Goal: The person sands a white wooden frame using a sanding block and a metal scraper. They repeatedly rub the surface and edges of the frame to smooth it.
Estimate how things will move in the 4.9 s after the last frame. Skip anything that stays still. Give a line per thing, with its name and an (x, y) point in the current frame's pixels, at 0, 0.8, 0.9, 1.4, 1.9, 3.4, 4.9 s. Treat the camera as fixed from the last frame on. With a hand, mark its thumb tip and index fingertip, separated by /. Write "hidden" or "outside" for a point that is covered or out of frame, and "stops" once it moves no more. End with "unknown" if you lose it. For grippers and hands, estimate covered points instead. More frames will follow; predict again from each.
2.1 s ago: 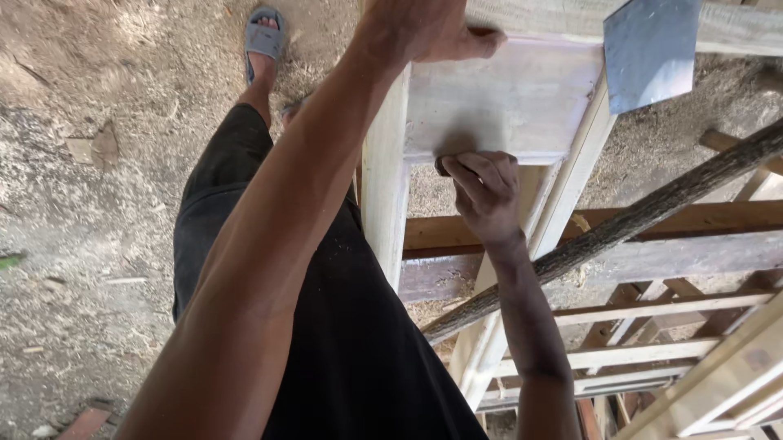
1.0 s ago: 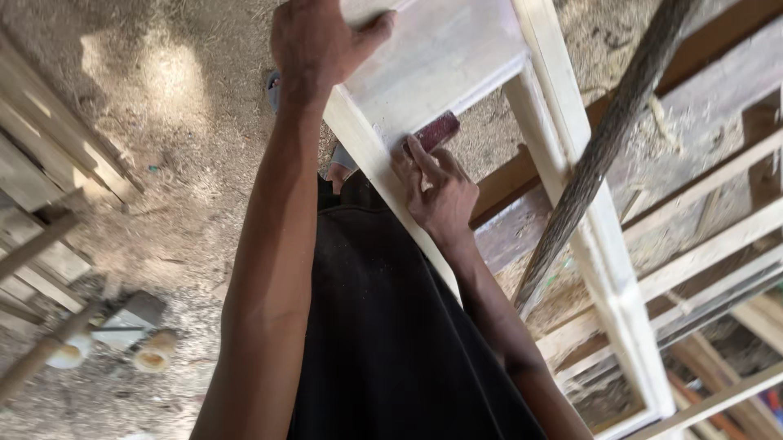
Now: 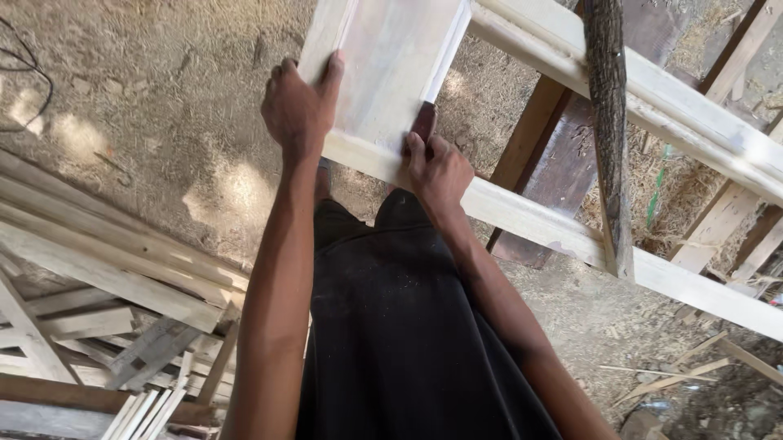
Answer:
dark red sanding block: (422, 123) (437, 97) (422, 121) (447, 63) (448, 73) (494, 140) (502, 75)
flat metal scraper: outside outside outside outside outside outside (307, 125)
left hand: (338, 53)/(294, 62) (330, 61)/(294, 51) (331, 58)/(295, 48) (332, 59)/(296, 49) (338, 67)/(293, 40) (405, 177)/(415, 156) (316, 157)/(305, 152)
right hand: (413, 132)/(425, 156) (415, 110)/(421, 134) (411, 122)/(417, 140) (436, 69)/(438, 95) (438, 77)/(440, 104) (482, 145)/(475, 149) (506, 82)/(494, 83)

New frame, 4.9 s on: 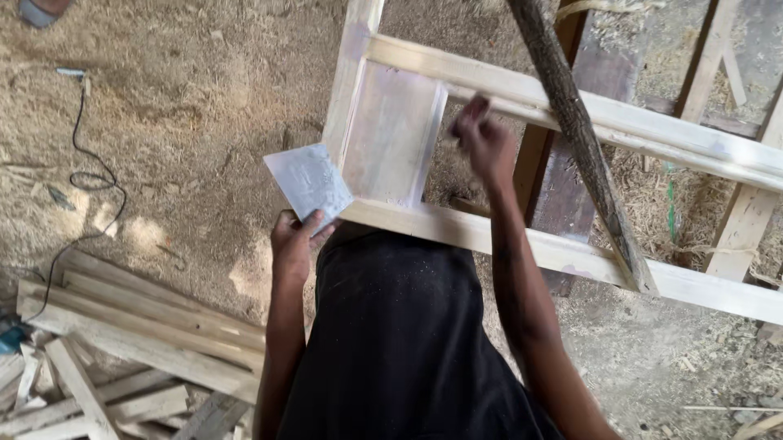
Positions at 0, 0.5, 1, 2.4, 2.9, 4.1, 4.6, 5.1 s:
dark red sanding block: (469, 116) (479, 52) (467, 46) stops
flat metal scraper: (308, 183) (315, 188) (288, 133) (280, 121) (285, 116) (293, 114) (301, 92) (306, 75)
left hand: (319, 208)/(312, 207) (331, 201)/(339, 214) (311, 154)/(314, 161) (301, 131)/(298, 126) (304, 129)/(303, 127) (311, 124)/(312, 118) (320, 105)/(320, 104) (325, 89)/(327, 90)
right hand: (467, 119)/(459, 123) (480, 65)/(497, 73) (320, 190)/(324, 144) (311, 163)/(313, 126) (311, 160)/(313, 126) (316, 154)/(321, 117) (325, 137)/(332, 100) (323, 133)/(332, 85)

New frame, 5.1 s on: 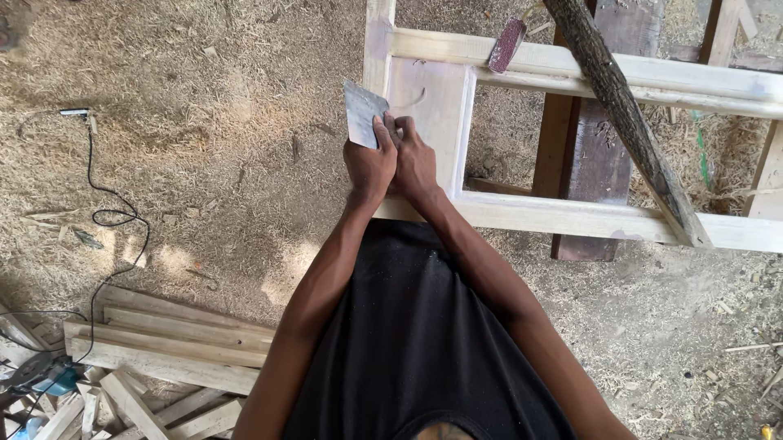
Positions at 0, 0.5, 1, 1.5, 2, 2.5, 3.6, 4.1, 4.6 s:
flat metal scraper: (365, 114) (366, 109) (365, 102) (364, 101) (367, 96) (367, 94) (310, 169) (325, 200) (373, 190)
thin curled shaving: (418, 98) (418, 98) (418, 98) (418, 98) (418, 98) (418, 98) (405, 100) (442, 132) (513, 160)
left hand: (378, 121)/(378, 121) (378, 114)/(379, 116) (380, 110)/(379, 110) (380, 107)/(378, 108) (382, 103)/(380, 104) (381, 100)/(381, 103) (321, 162)/(308, 153) (333, 194)/(317, 186) (384, 181)/(365, 170)
right hand: (377, 163)/(383, 115) (382, 145)/(382, 110) (384, 142)/(384, 103) (383, 139)/(384, 102) (387, 132)/(386, 96) (384, 131)/(387, 94) (402, 132)/(408, 96) (438, 132)/(436, 125) (508, 163)/(510, 150)

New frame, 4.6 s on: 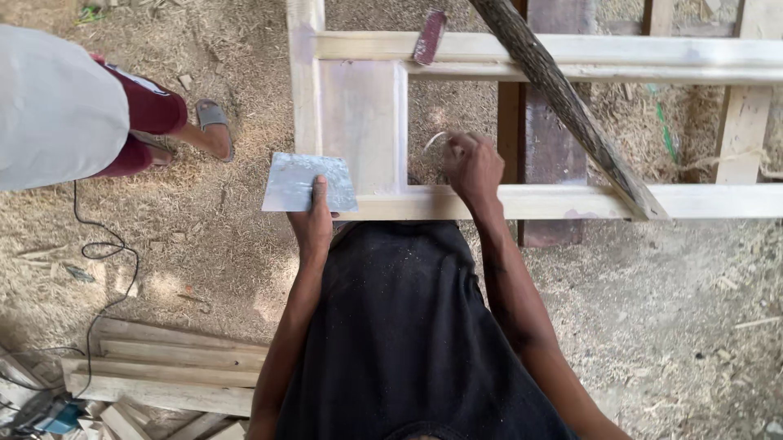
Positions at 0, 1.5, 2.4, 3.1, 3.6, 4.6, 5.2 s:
dark red sanding block: (428, 38) (576, 129) (523, 120) (425, 159) (380, 106) stops
flat metal scraper: (308, 183) (511, 178) (513, 189) (506, 182) (506, 182) (458, 161) (386, 125)
left hand: (322, 175)/(306, 166) (511, 186)/(500, 169) (513, 198)/(484, 199) (315, 195)/(311, 188) (305, 190)/(297, 188) (376, 123)/(310, 98) (347, 173)/(317, 172)
right hand: (445, 146)/(447, 134) (583, 136)/(583, 111) (526, 117)/(522, 113) (423, 155)/(421, 154) (402, 136)/(410, 108) (457, 146)/(460, 130) (373, 107)/(373, 97)

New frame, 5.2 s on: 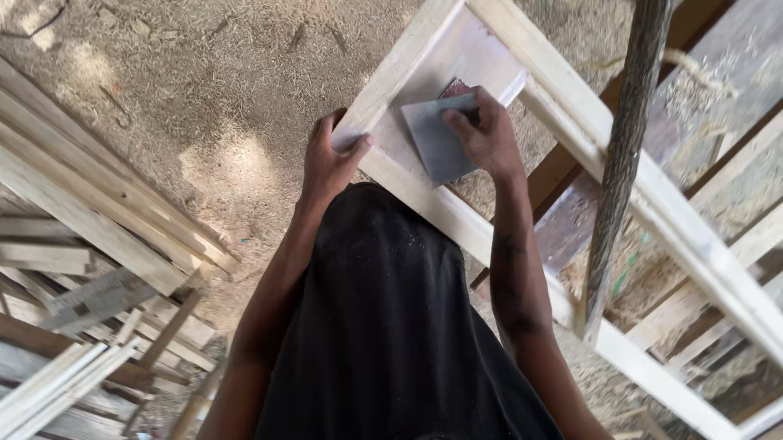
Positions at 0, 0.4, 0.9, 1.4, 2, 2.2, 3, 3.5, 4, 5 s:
flat metal scraper: (442, 138) (408, 106) (378, 101) (362, 110) (365, 126) (405, 86) (403, 186) (408, 178) (506, 237) (527, 283)
left hand: (370, 139)/(342, 109) (359, 136)/(340, 115) (388, 127)/(335, 124) (383, 132)/(340, 125) (388, 140)/(344, 122) (384, 147)/(341, 122) (397, 177)/(407, 183) (401, 169)/(412, 177) (412, 151)/(375, 126) (437, 90)/(415, 58)
right hand: (447, 112)/(453, 102) (414, 101)/(412, 93) (381, 91)/(376, 83) (365, 99)/(354, 100) (361, 115)/(348, 127) (396, 87)/(395, 87) (416, 212)/(403, 171) (420, 203)/(411, 164) (512, 240)/(510, 233) (540, 281)/(562, 254)

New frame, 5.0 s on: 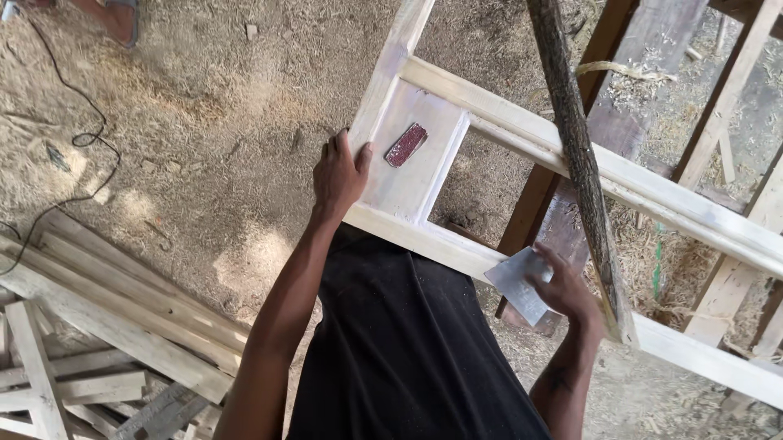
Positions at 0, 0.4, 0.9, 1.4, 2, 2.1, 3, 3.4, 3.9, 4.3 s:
dark red sanding block: (405, 144) (405, 144) (379, 139) (350, 148) (351, 133) (348, 131) (352, 122) (349, 131) (351, 125) (353, 125)
flat metal scraper: (524, 282) (509, 273) stops
left hand: (370, 147)/(345, 131) (352, 152)/(339, 132) (348, 73)/(344, 83) (356, 38)/(350, 56) (353, 36)/(348, 57) stops
right hand: (525, 275)/(537, 244) (405, 162)/(429, 133) (367, 146)/(406, 119) (340, 124)/(352, 134) (338, 103)/(346, 111) (335, 97)/(344, 104) (339, 88)/(347, 98) (337, 99)/(345, 107) (339, 88)/(345, 97) (339, 91)/(346, 101)

